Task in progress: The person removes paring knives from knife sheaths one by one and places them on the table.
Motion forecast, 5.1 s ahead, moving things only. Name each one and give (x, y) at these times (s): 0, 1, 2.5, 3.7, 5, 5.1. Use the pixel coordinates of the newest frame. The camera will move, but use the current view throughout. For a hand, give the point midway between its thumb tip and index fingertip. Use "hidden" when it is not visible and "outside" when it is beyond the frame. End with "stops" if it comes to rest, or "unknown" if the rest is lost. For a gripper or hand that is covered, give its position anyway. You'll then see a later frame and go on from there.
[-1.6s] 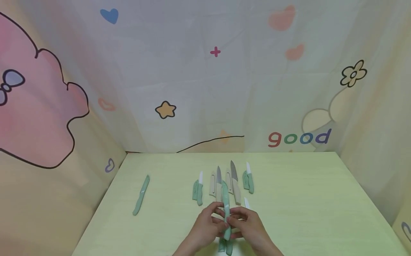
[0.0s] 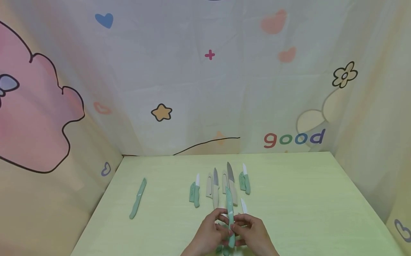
green-handled white paring knife: (231, 219) (230, 224) (230, 226) (228, 230) (225, 237) (225, 237)
green knife sheath: (229, 199) (228, 203) (228, 203) (225, 201) (212, 199) (212, 200)
left hand: (230, 216) (228, 195) (229, 195) (225, 192) (214, 190) (213, 190)
right hand: (231, 215) (229, 220) (229, 222) (229, 228) (226, 236) (226, 236)

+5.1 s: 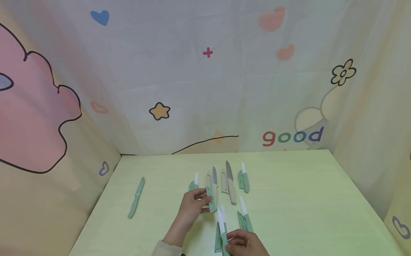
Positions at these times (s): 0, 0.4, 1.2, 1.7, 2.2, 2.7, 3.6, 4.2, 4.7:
green-handled white paring knife: (223, 235) (224, 234) (225, 228) (225, 224) (226, 219) (221, 215) (208, 216) (204, 219) (201, 218)
green knife sheath: (211, 199) (212, 207) (217, 218) (219, 222) (220, 225) (217, 226) (205, 228) (198, 229) (197, 229)
left hand: (212, 189) (213, 195) (218, 206) (219, 210) (220, 213) (219, 215) (209, 217) (200, 219) (199, 220)
right hand: (225, 235) (225, 231) (225, 224) (226, 220) (227, 217) (224, 215) (212, 220) (207, 221) (206, 220)

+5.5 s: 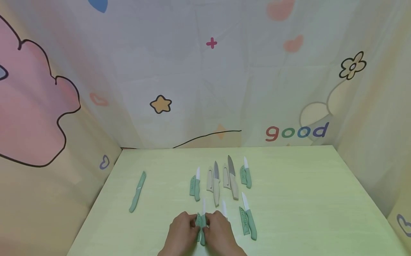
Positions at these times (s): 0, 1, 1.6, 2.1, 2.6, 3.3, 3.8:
green-handled white paring knife: (204, 221) (212, 216) stops
left hand: (200, 217) (185, 212) (167, 200) (155, 194) (145, 193) (140, 195) (140, 196)
right hand: (206, 222) (222, 203) (201, 193) (179, 185) (167, 189) (160, 194) (157, 196)

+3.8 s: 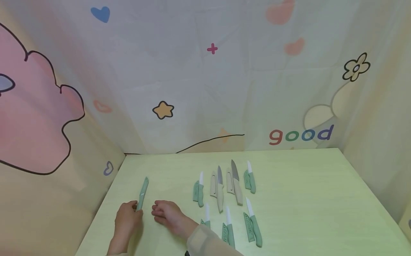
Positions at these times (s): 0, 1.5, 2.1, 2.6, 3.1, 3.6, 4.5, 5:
green-handled white paring knife: (141, 199) (151, 200) (159, 199) (167, 201) (177, 201) (191, 203) (215, 208) (224, 212)
green knife sheath: (145, 185) (150, 185) (158, 183) (166, 183) (176, 182) (189, 184) (214, 188) (222, 192)
left hand: (143, 201) (158, 203) (166, 202) (173, 203) (182, 203) (195, 205) (218, 210) (227, 214)
right hand: (160, 202) (159, 200) (164, 199) (172, 200) (181, 200) (194, 201) (217, 206) (225, 210)

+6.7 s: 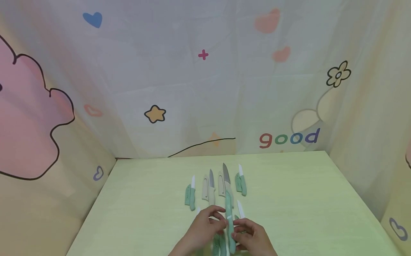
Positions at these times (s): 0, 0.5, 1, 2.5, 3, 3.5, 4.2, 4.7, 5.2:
green-handled white paring knife: (230, 224) (228, 227) (229, 227) (226, 230) (225, 232) (225, 234) (230, 227) (231, 224) (232, 219)
green knife sheath: (229, 203) (225, 206) (225, 206) (220, 203) (217, 201) (210, 197) (218, 206) (221, 212) (224, 218)
left hand: (227, 210) (226, 200) (226, 201) (221, 198) (218, 196) (212, 192) (219, 201) (222, 205) (225, 211)
right hand: (231, 221) (230, 224) (229, 225) (228, 229) (227, 232) (228, 234) (231, 224) (232, 220) (233, 217)

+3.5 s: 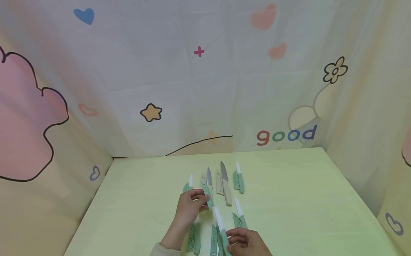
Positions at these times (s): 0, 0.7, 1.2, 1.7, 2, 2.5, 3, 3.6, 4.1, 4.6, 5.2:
green-handled white paring knife: (223, 233) (227, 225) (229, 222) (230, 217) (231, 215) (232, 212) (234, 212) (244, 209) (252, 206) (257, 205) (259, 205)
green knife sheath: (207, 196) (215, 204) (218, 210) (222, 216) (224, 218) (227, 220) (229, 220) (239, 215) (247, 211) (250, 209) (253, 205)
left hand: (209, 190) (216, 199) (220, 203) (223, 210) (224, 211) (226, 212) (230, 211) (239, 208) (246, 205) (246, 202) (251, 204)
right hand: (226, 233) (229, 222) (230, 218) (231, 215) (232, 212) (233, 209) (234, 208) (244, 205) (251, 204) (256, 202) (257, 203)

